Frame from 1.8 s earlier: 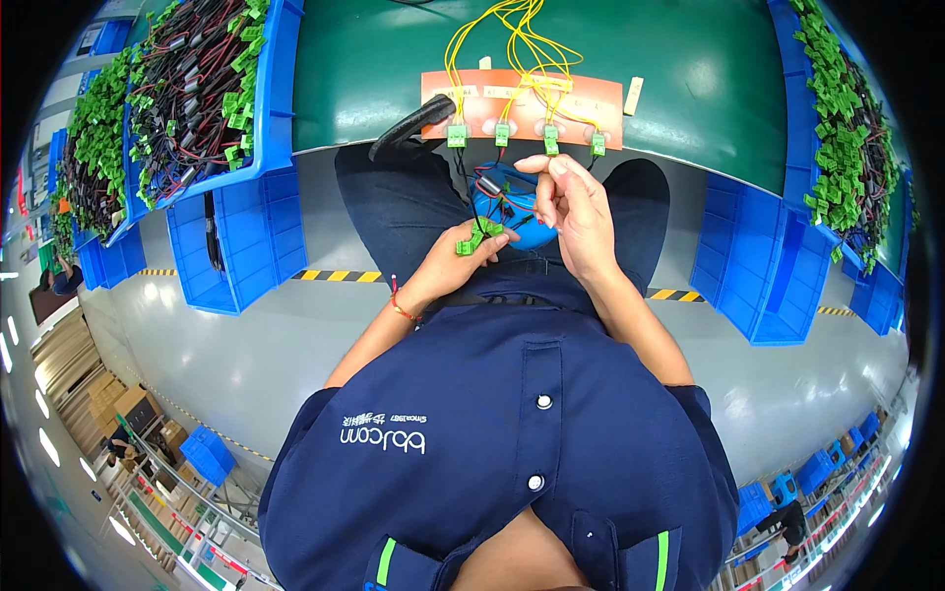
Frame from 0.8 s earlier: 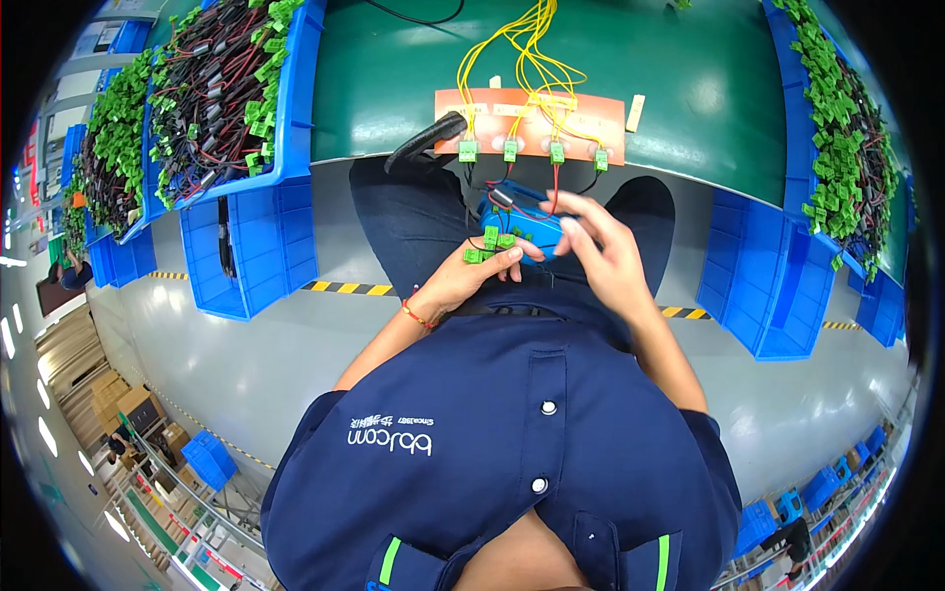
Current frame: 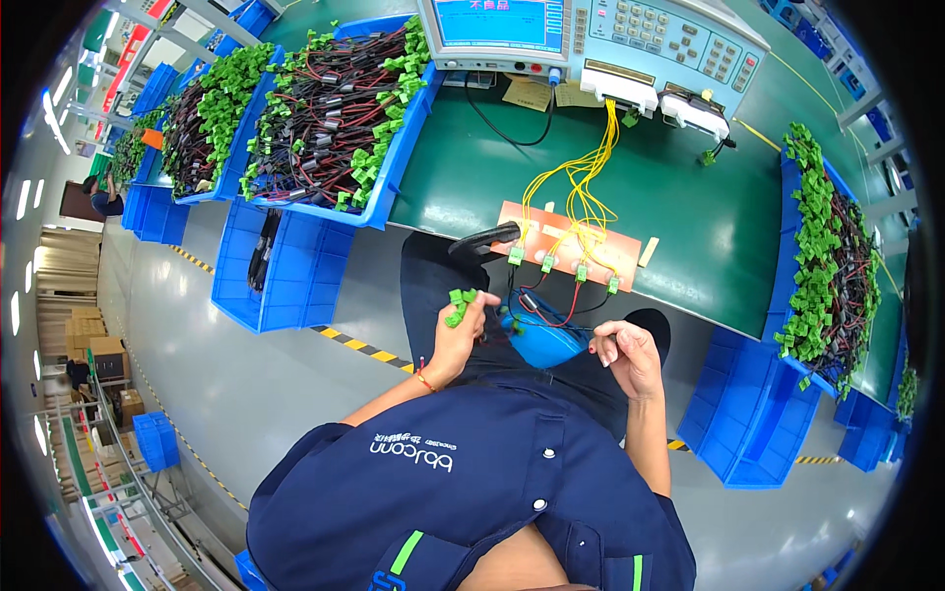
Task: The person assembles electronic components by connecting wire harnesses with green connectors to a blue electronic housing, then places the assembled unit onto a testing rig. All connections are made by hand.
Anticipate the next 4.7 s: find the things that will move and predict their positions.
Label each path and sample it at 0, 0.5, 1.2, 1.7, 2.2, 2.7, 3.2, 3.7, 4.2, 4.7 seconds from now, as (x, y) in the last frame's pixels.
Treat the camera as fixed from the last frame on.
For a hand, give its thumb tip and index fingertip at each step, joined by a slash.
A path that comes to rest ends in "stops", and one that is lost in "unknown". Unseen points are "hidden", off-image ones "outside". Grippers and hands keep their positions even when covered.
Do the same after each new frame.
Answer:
bunch of wire harnesses with green connectors: (462, 306) (503, 267) (474, 306) (173, 131) hidden hidden hidden hidden hidden hidden
red-black wire harness with green connectors: (532, 303) (550, 323) (514, 363) (184, 117) hidden hidden hidden hidden hidden hidden
red-black wire harness with green connectors: hidden hidden hidden hidden hidden hidden (883, 322) (898, 394) (630, 346) (648, 357)
left hand: (491, 299)/(505, 303) (527, 261)/(553, 281) (495, 305)/(502, 327) (212, 114)/(212, 94) (378, 162)/(361, 126) (385, 218)/(366, 182) (475, 263)/(483, 241) (555, 320)/(573, 302) (613, 367)/(624, 349) (627, 359)/(646, 347)
right hand: (622, 330)/(595, 332) (626, 320)/(609, 317) (550, 365)/(534, 355) (565, 339)/(557, 332) (793, 300)/(788, 284) (871, 283)/(870, 277) unknown

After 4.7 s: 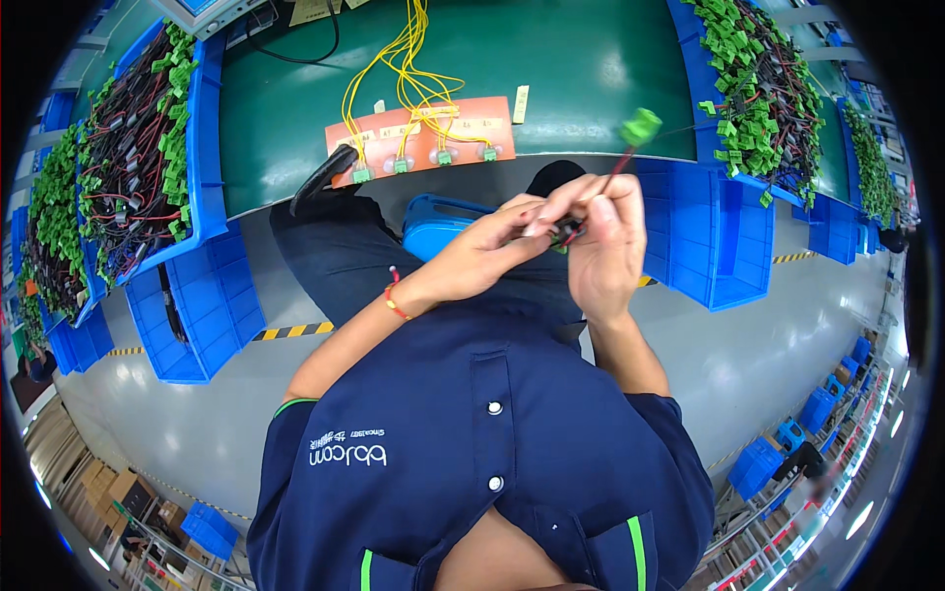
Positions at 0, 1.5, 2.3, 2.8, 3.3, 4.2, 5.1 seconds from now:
red-black wire harness with green connectors: (569, 228) (444, 257) (404, 256) (405, 258) (406, 244) (428, 231) (445, 237)
left hand: (546, 237)/(563, 213) (404, 226)/(422, 205) (363, 195)/(410, 199) (364, 198)/(402, 206) (378, 198)/(396, 193) (426, 226)/(447, 224) (429, 215)/(444, 204)
right hand: (603, 200)/(586, 198) (476, 274)/(454, 247) (426, 228)/(408, 217) (419, 202)/(409, 193) (415, 182)/(402, 183) (499, 243)/(496, 241) (494, 208)/(470, 201)

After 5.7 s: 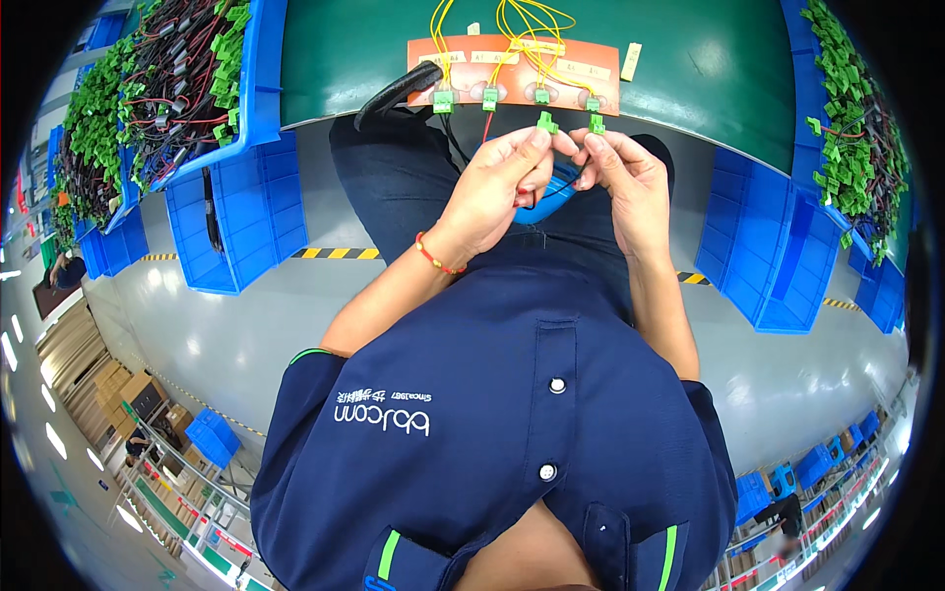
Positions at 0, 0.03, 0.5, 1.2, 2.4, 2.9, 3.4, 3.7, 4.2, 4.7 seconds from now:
red-black wire harness with green connectors: (532, 180) (532, 180) (529, 176) (528, 175) (521, 177) (520, 175) (498, 162) (514, 174) (512, 178) (509, 187)
left hand: (545, 134)/(568, 151) (543, 129)/(569, 151) (528, 117)/(537, 140) (536, 117)/(531, 140) (532, 120)/(529, 144) (533, 108)/(538, 125) (550, 157)/(556, 123) (454, 153)/(450, 135) (461, 123)/(490, 122) (491, 120)/(515, 132)
right hand: (591, 143)/(574, 132) (591, 141)/(574, 132) (591, 137)/(572, 132) (595, 132)/(572, 131) (606, 136)/(579, 138) (606, 138)/(582, 138) (488, 202)/(483, 169) (553, 203)/(536, 192) (658, 178)/(620, 170) (641, 173)/(615, 162)

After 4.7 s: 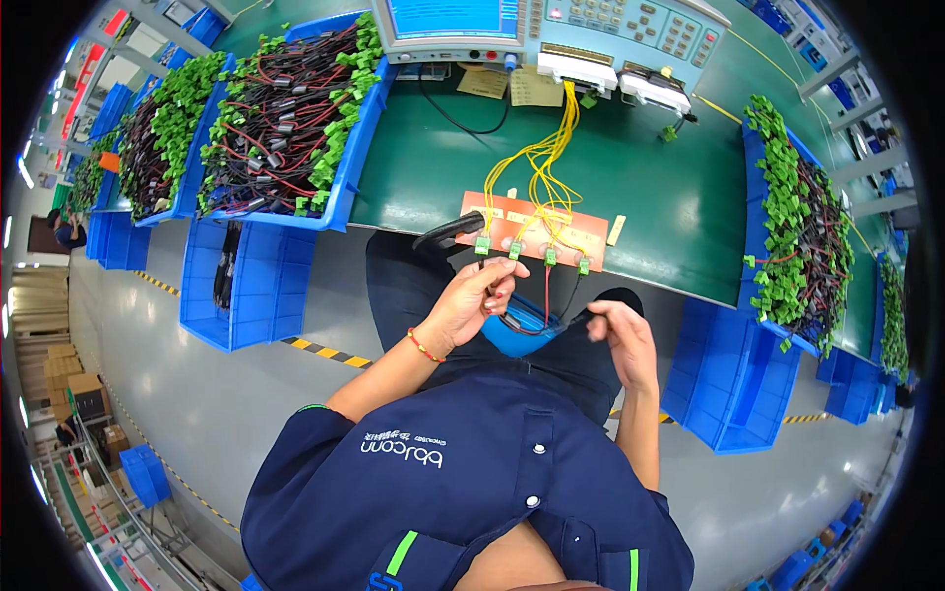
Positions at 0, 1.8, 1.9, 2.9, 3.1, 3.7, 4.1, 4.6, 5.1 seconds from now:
red-black wire harness with green connectors: (512, 318) (498, 314) (500, 312) (485, 271) (486, 266) (477, 304) (448, 280) (455, 275) (470, 300)
red-black wire harness with green connectors: hidden (590, 318) (571, 314) (518, 332) (516, 330) (515, 320) (498, 321) (490, 301) (499, 296)
left hand: (509, 264)/(524, 276) (539, 301)/(560, 288) (542, 300)/(561, 282) (521, 260)/(523, 273) (524, 257)/(524, 269) (510, 291)/(515, 277) (467, 259)/(485, 271) (480, 255)/(490, 264) (497, 306)/(506, 288)
right hand: (613, 313)/(594, 305) (600, 310)/(607, 288) (568, 309)/(573, 286) (523, 333)/(516, 328) (524, 332)/(513, 323) (512, 301)/(512, 293) (538, 308)/(530, 299) (510, 333)/(502, 334) (519, 307)/(494, 320)

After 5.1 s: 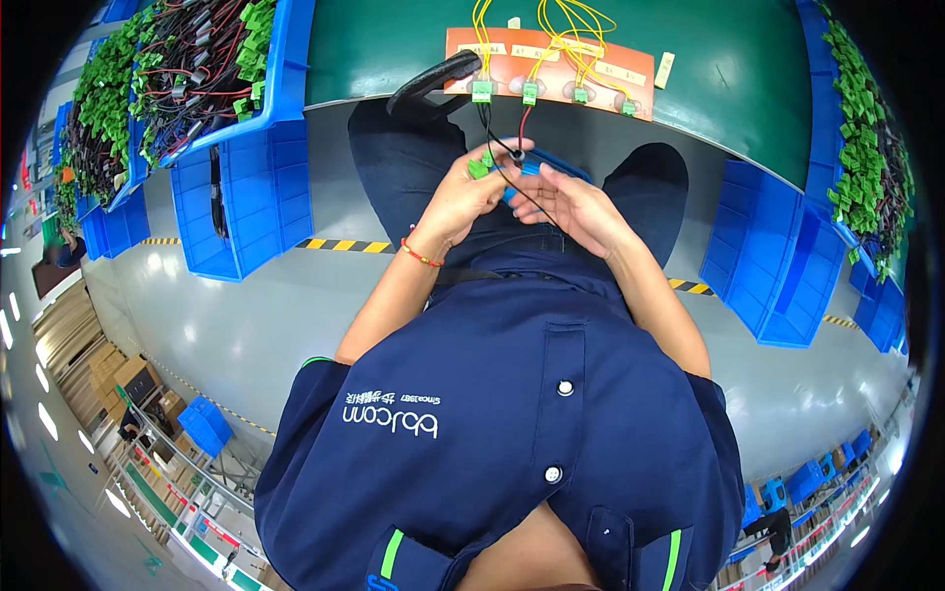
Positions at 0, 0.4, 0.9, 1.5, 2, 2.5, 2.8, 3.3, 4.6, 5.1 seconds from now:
red-black wire harness with green connectors: (481, 165) (488, 186) (444, 184) (488, 156) (448, 193) (507, 218) (520, 222) (524, 226) (469, 126) (492, 173)
red-black wire harness with green connectors: (518, 157) (522, 190) (529, 160) (534, 176) (519, 197) (528, 140) (527, 173) (529, 177) (533, 169) (556, 230)
left hand: (516, 169)/(525, 146) (525, 199)/(544, 191) (478, 165)/(481, 156) (534, 139)/(540, 136) (479, 170)/(497, 163) (533, 217)/(537, 227) (551, 225)/(558, 231) (563, 232)/(574, 245) (499, 106)/(534, 118) (531, 168)/(541, 200)
right hand: (544, 168)/(516, 187) (624, 148)/(597, 137) (580, 145)/(573, 139) (568, 148)/(561, 144) (591, 124)/(568, 121) (617, 156)/(598, 137) (620, 138)/(598, 135) (626, 130)/(601, 134) (633, 176)/(616, 172) (584, 181)/(563, 207)

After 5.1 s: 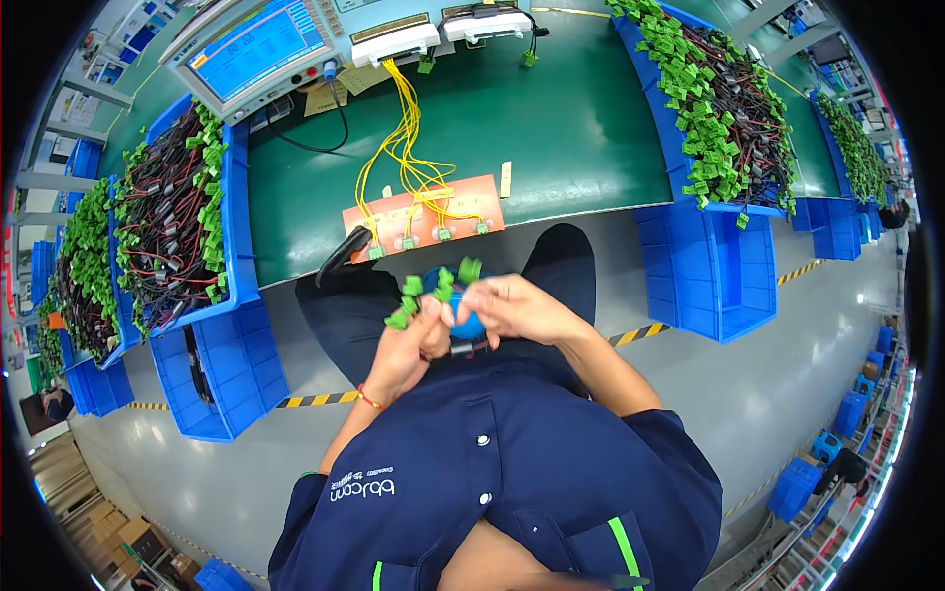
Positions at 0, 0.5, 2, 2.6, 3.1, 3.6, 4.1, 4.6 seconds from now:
red-black wire harness with green connectors: (464, 340) (409, 298) (429, 299) (428, 299) (432, 295) (432, 293) (433, 292) (426, 277)
red-black wire harness with green connectors: hidden hidden hidden (761, 79) (836, 115) (779, 53) (841, 179) (518, 265)
left hand: (430, 300)/(446, 321) (431, 309)/(449, 301) (451, 309)/(466, 305) stops
right hand: (469, 296)/(464, 321) (726, 77)/(720, 61) (762, 92)/(768, 71) (760, 82)/(755, 85) (827, 100)/(828, 101) (781, 50)/(782, 52) (880, 161)/(875, 141) (514, 288)/(505, 277)

